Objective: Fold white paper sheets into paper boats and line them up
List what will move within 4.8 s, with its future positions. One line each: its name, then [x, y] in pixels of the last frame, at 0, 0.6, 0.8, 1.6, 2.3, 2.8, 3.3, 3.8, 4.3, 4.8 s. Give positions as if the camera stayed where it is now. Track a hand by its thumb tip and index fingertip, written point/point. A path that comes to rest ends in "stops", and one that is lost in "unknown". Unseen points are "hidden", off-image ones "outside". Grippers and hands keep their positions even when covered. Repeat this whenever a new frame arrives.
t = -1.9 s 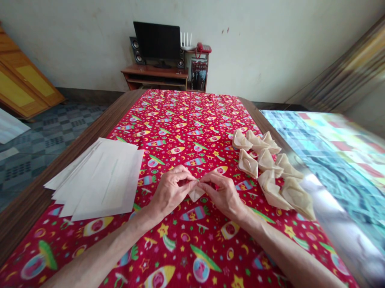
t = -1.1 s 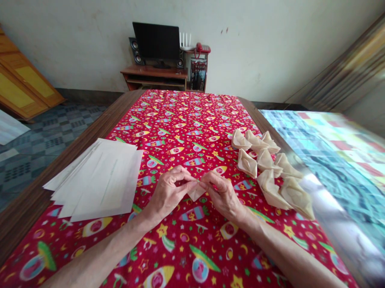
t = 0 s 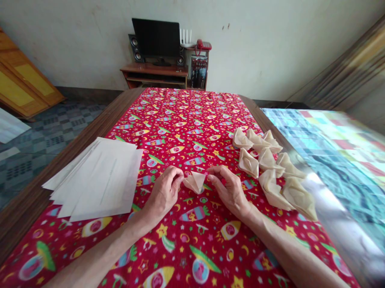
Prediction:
left hand: [181, 176]/[183, 179] [186, 180]/[189, 184] [185, 180]/[189, 184] [173, 180]/[174, 183] [184, 204]/[201, 189] [170, 204]/[187, 188] [186, 184]/[189, 180] [188, 179]/[185, 187] [191, 182]/[183, 194] [192, 183]/[187, 194]
right hand: [209, 176]/[207, 175] [200, 182]/[199, 178] [202, 179]/[202, 184] [211, 179]/[212, 182] [204, 202]/[191, 191] [209, 200]/[201, 190] [204, 188]/[201, 180] [205, 188]/[204, 193] [201, 185]/[202, 184] [206, 184]/[208, 191]

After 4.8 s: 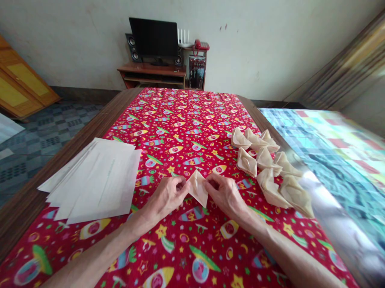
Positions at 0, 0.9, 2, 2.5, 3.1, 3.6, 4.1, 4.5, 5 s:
folded paper boat: [197, 188] [220, 183] [279, 186] [271, 184] stops
white paper sheet: [109, 183] [109, 183] [109, 183] [109, 183] [109, 183] [109, 183] [110, 181] [106, 179] [178, 180]
left hand: [192, 182]/[187, 194] [202, 196]/[191, 209] [196, 197]/[189, 210] [197, 197]/[190, 211] [197, 198]/[190, 212] [194, 197]/[193, 206] [126, 222]/[127, 190] [119, 204]/[127, 199] [195, 211]/[195, 213]
right hand: [205, 183]/[208, 190] [228, 185]/[226, 192] [286, 187]/[287, 196] [275, 186]/[279, 196] [273, 187]/[279, 198] [277, 178]/[275, 183] [208, 201]/[207, 203] [209, 202]/[207, 205] [208, 209]/[198, 197]

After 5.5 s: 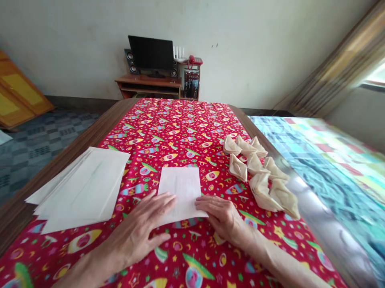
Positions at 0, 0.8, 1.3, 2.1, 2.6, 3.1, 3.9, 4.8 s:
white paper sheet: [180, 193] [180, 187] [180, 184] stops
left hand: [168, 226]/[176, 199] [163, 192]/[154, 203] [163, 186]/[155, 194] [161, 195]/[151, 203] [173, 199]/[183, 188] [179, 210]/[190, 197] [174, 216]/[185, 197] [170, 202]/[178, 189]
right hand: [208, 211]/[195, 210] [202, 191]/[207, 202] [199, 181]/[203, 189] [195, 181]/[201, 188] [195, 180]/[200, 186] [196, 180]/[200, 187] [187, 230]/[185, 197] [179, 207]/[173, 199]

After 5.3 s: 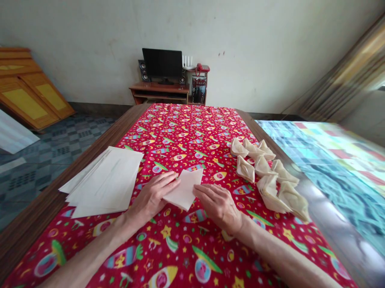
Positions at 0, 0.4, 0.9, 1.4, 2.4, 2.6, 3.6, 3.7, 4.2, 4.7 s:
white paper sheet: [185, 189] [191, 192] [191, 184] [192, 184] [191, 184] [192, 185] [196, 172] [199, 173] [193, 186] [195, 184]
left hand: [169, 191]/[181, 182] [178, 201]/[186, 198] [180, 186]/[175, 193] [182, 187]/[191, 180] [186, 206]/[196, 192] [177, 207]/[189, 193] [170, 189]/[179, 172] [174, 187]/[180, 168] [190, 206]/[192, 207] [187, 194]/[184, 200]
right hand: [202, 199]/[193, 194] [208, 200]/[202, 200] [205, 187]/[211, 197] [205, 187]/[210, 196] [205, 210]/[198, 194] [209, 210]/[202, 196] [214, 182]/[214, 184] [215, 185]/[213, 186] [202, 205]/[201, 208] [204, 200]/[202, 202]

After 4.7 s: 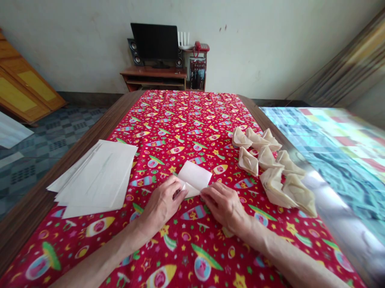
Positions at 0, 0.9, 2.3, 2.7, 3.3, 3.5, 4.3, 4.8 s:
left hand: [186, 189]/[182, 196] [184, 189]/[180, 195] [184, 202]/[197, 191] [178, 203]/[192, 189] [181, 215]/[187, 194] [193, 216]/[200, 194] [180, 206]/[187, 195] [177, 190]/[188, 184]
right hand: [204, 196]/[201, 197] [200, 202]/[198, 198] [205, 203]/[202, 201] [206, 203]/[203, 201] [205, 204]/[203, 201] [206, 204]/[204, 204] [211, 194]/[205, 190] [213, 184]/[206, 182]

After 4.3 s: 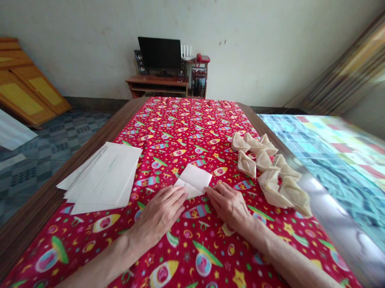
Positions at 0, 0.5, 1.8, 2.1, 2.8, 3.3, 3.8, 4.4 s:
white paper sheet: [192, 181] [195, 178] [195, 184] [194, 184] [194, 182] [199, 183] [198, 183] [201, 187]
left hand: [182, 204]/[189, 195] [179, 190]/[190, 185] [179, 202]/[194, 193] [179, 204]/[195, 193] [182, 209]/[199, 198] [179, 209]/[199, 198] [174, 213]/[196, 201] [196, 192]/[202, 167]
right hand: [212, 194]/[206, 190] [213, 184]/[207, 183] [201, 187]/[206, 190] [200, 187]/[206, 190] [204, 184]/[205, 186] [206, 221]/[200, 198] [218, 209]/[208, 198] [211, 190]/[216, 186]

